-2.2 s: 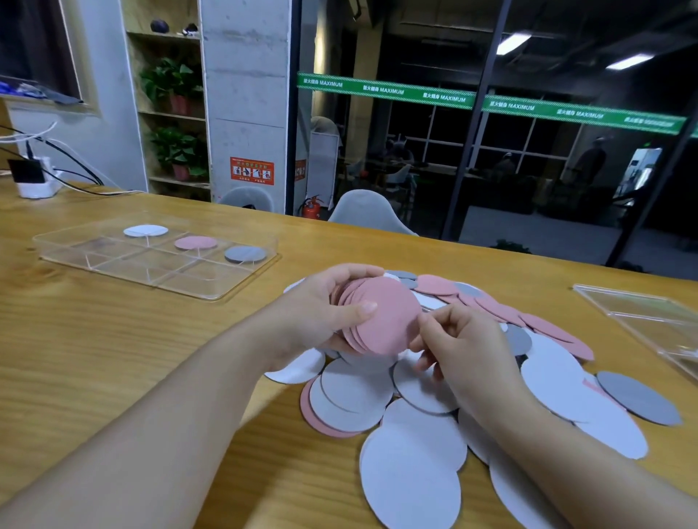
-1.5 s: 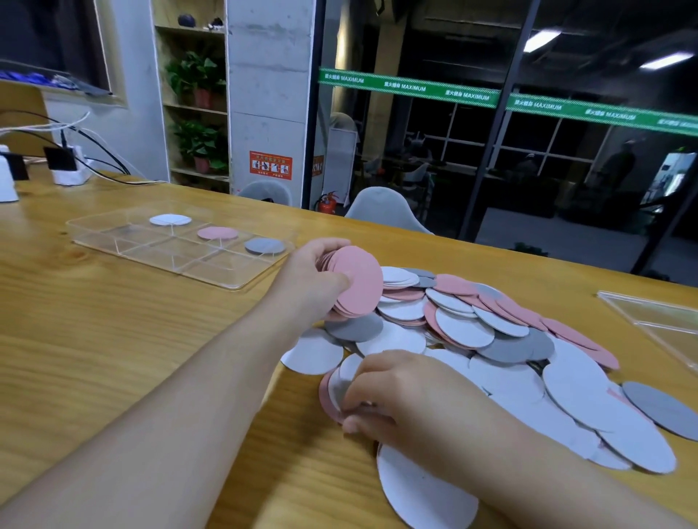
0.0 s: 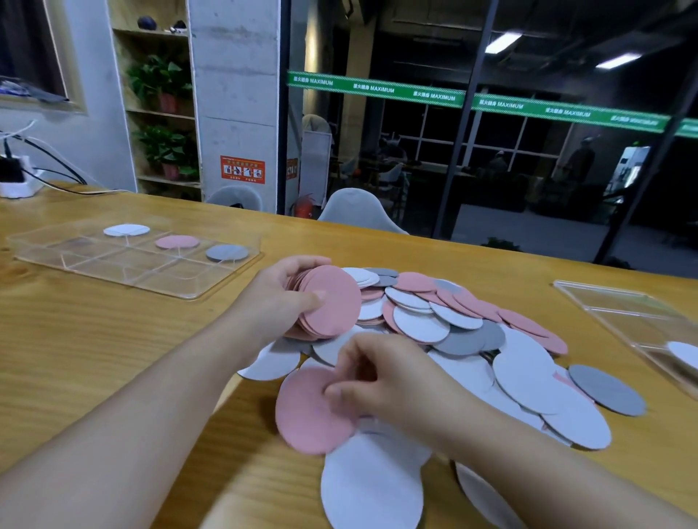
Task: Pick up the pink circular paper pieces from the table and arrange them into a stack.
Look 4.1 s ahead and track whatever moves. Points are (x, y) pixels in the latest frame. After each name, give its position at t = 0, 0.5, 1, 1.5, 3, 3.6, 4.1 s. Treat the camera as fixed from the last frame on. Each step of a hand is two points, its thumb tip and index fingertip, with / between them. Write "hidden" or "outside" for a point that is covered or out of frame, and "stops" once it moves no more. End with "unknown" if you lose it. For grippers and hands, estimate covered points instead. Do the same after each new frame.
stack of pink paper discs: (325, 302) (368, 321) (384, 317) (412, 323) (432, 304) (443, 324) (454, 325)
pink paper disc: (314, 409) (380, 327) hidden hidden hidden hidden hidden
pair of pink paper discs: (478, 307) (478, 307) (478, 307) (490, 305) (489, 302) (447, 353) hidden
left hand: (324, 290)/(334, 258) (371, 315)/(382, 279) (384, 336)/(385, 262) (409, 326)/(402, 267) (435, 302)/(428, 262) (450, 321)/(451, 281) (445, 337)/(459, 285)
right hand: (326, 387)/(338, 380) (390, 315)/(410, 324) (390, 308)/(383, 275) (501, 257)/(482, 259) (526, 280)/(518, 271) (452, 344)/(449, 295) (513, 307)/(483, 284)

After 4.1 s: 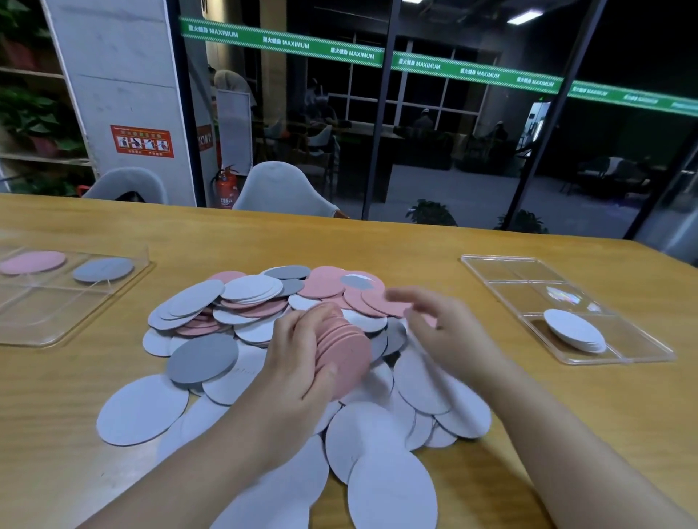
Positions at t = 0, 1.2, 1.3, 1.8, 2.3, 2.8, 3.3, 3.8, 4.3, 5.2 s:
stack of pink paper discs: (340, 351) (343, 354) (343, 354) (338, 348) (340, 349) (307, 341) (260, 340) (263, 339) (261, 341) (258, 344)
pair of pink paper discs: hidden (456, 323) (457, 309) (401, 313) (349, 354) hidden hidden hidden hidden hidden
pink paper disc: (386, 302) (386, 302) (386, 302) (386, 302) (386, 302) (392, 302) (368, 297) (335, 293) (274, 358) hidden
left hand: (333, 365)/(344, 307) (328, 373)/(346, 308) (328, 372)/(345, 307) (327, 370)/(343, 306) (347, 376)/(349, 313) (308, 348)/(308, 284) (258, 350)/(263, 286) (261, 356)/(290, 308) (274, 371)/(289, 313) (269, 364)/(291, 316)
right hand: (406, 311)/(378, 290) (449, 311)/(460, 306) (454, 294)/(461, 295) (416, 313)/(398, 306) (353, 362)/(359, 339) (384, 315)/(391, 299) (375, 311)/(375, 303) (353, 294)/(344, 295) (304, 353)/(309, 343) (309, 308)/(319, 278)

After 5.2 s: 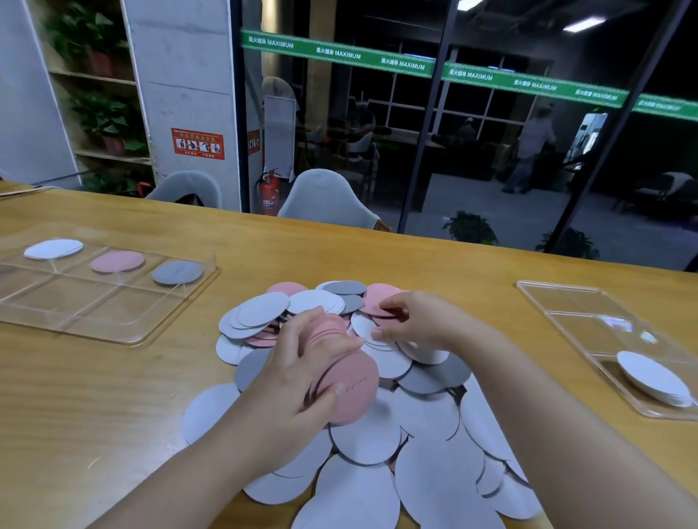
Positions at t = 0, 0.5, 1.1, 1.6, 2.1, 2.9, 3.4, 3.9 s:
stack of pink paper discs: (336, 369) (336, 371) (334, 371) (343, 372) (354, 373) (357, 375) stops
pair of pink paper discs: (387, 320) (392, 314) (406, 368) (365, 392) hidden hidden hidden hidden
pair of pink paper discs: (468, 332) (468, 332) (468, 332) (468, 332) (468, 332) (456, 331) (460, 324) (481, 321)
left hand: (343, 389)/(370, 345) (341, 390)/(368, 342) (348, 389)/(368, 341) (359, 411)/(371, 345) (363, 410)/(368, 328) (362, 404)/(396, 367) unknown
right hand: (370, 329)/(378, 298) (401, 318)/(403, 315) (426, 360)/(426, 366) (373, 377)/(387, 372) (381, 388)/(358, 333) (465, 325)/(468, 316) (450, 330)/(461, 311) (503, 308)/(504, 311)

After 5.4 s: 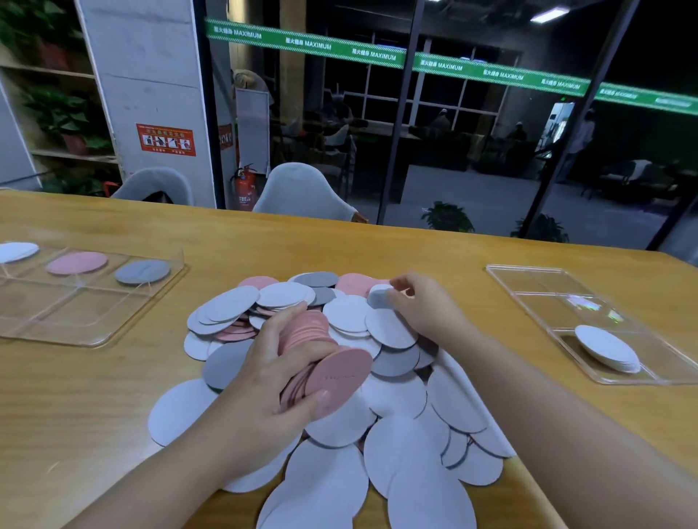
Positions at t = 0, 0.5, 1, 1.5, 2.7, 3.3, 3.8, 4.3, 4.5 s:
pink paper disc: (356, 284) (351, 282) (370, 284) (391, 304) hidden hidden hidden hidden hidden
pair of pink paper discs: hidden hidden hidden (374, 284) (383, 288) (383, 284) (376, 262) (361, 361) (356, 368)
right hand: (388, 286)/(389, 281) (351, 290)/(358, 283) (388, 274)/(388, 272) (421, 296)/(417, 282) (390, 284)/(406, 268) (368, 296)/(388, 265) (358, 293)/(386, 227) (345, 406)/(356, 309) (340, 403)/(345, 327)

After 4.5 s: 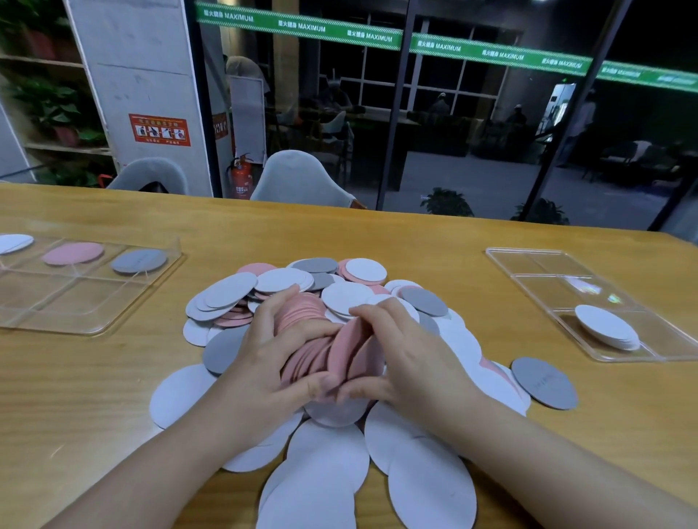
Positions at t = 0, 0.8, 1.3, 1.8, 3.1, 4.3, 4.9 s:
stack of pink paper discs: (308, 346) (289, 331) (222, 371) (228, 370) (236, 372) (242, 381) (237, 380)
pink paper disc: hidden hidden (324, 321) (342, 328) (285, 387) hidden hidden
left hand: (338, 387)/(345, 324) (303, 372)/(311, 297) (233, 402)/(239, 321) (243, 410)/(255, 326) (266, 410)/(264, 333) (255, 424)/(263, 334) (242, 413)/(249, 323)
right hand: (340, 385)/(343, 311) (356, 377)/(347, 332) (349, 365)/(339, 343) (323, 329)/(341, 315) (315, 358)/(318, 369) (313, 306)/(306, 299) (329, 307)/(320, 303)

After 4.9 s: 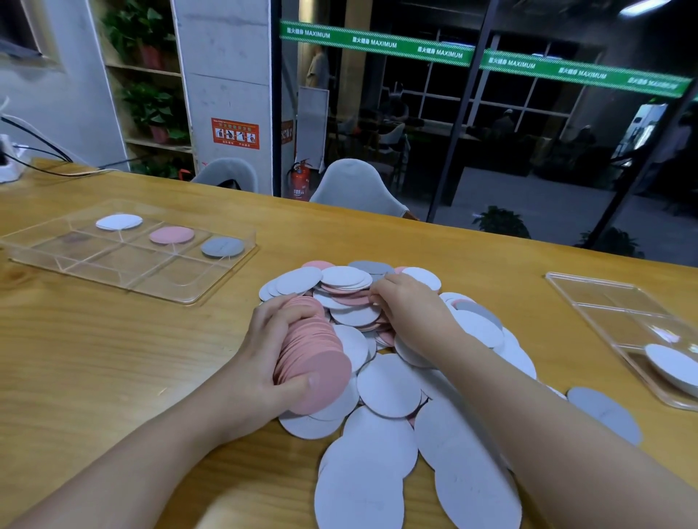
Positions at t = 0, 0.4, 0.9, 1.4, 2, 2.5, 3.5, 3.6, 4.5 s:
pink paper disc: (353, 299) (350, 300) (346, 294) (377, 341) (329, 383) hidden hidden hidden hidden
pair of pink paper discs: hidden hidden hidden (394, 309) (394, 309) (386, 315) (400, 325) (400, 335) (349, 382)
left hand: (314, 385)/(325, 310) (315, 384)/(325, 309) (317, 385)/(323, 309) (318, 382)/(326, 312) (330, 391)/(326, 314) (330, 393)/(326, 313) (329, 388)/(328, 313) (329, 388)/(328, 313) (341, 410)/(327, 308)
right hand: (386, 307)/(378, 303) (377, 295)/(365, 296) (375, 293)/(363, 291) (411, 319)/(401, 330) (365, 345)/(365, 349) (389, 315)/(396, 309) (425, 313)/(416, 316) (424, 320)/(414, 325) (367, 374)/(380, 377)

